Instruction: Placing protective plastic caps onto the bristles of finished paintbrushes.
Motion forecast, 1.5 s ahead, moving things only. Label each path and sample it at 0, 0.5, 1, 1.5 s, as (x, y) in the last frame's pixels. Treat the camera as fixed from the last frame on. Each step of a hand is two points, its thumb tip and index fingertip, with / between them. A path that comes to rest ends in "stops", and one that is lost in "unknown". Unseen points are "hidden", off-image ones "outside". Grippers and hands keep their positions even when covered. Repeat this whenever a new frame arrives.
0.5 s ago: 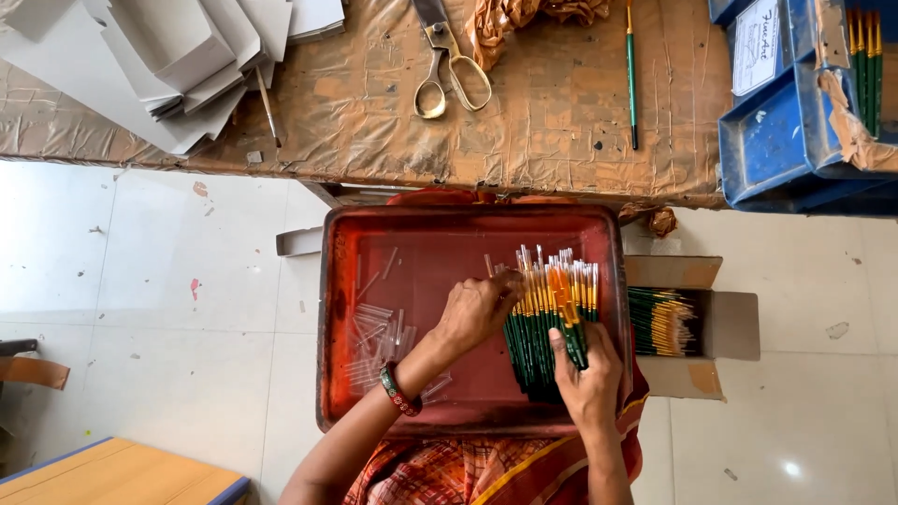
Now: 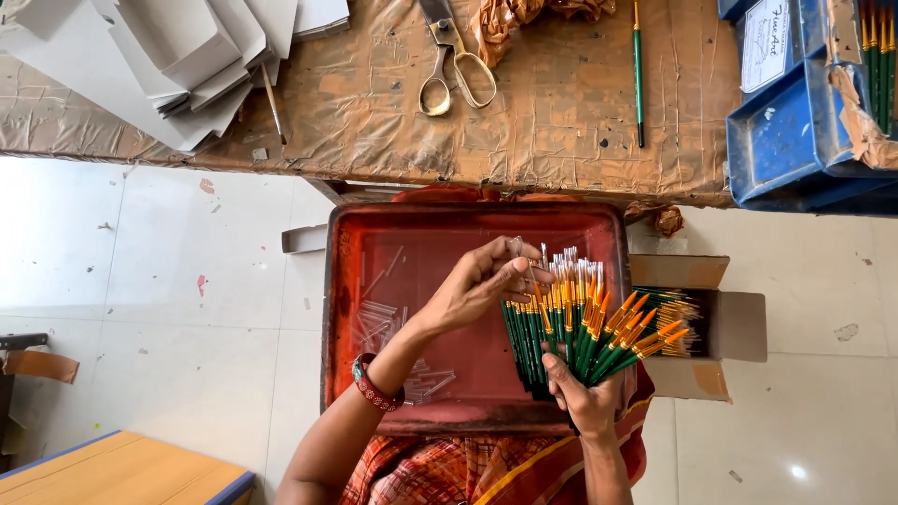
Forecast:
bunch of green paintbrushes with orange bristles: (606, 351) (578, 340) (594, 345) (584, 341)
left hand: (519, 262)/(538, 260) (537, 298)/(535, 293) (525, 278)/(539, 274) (532, 295)/(532, 296)

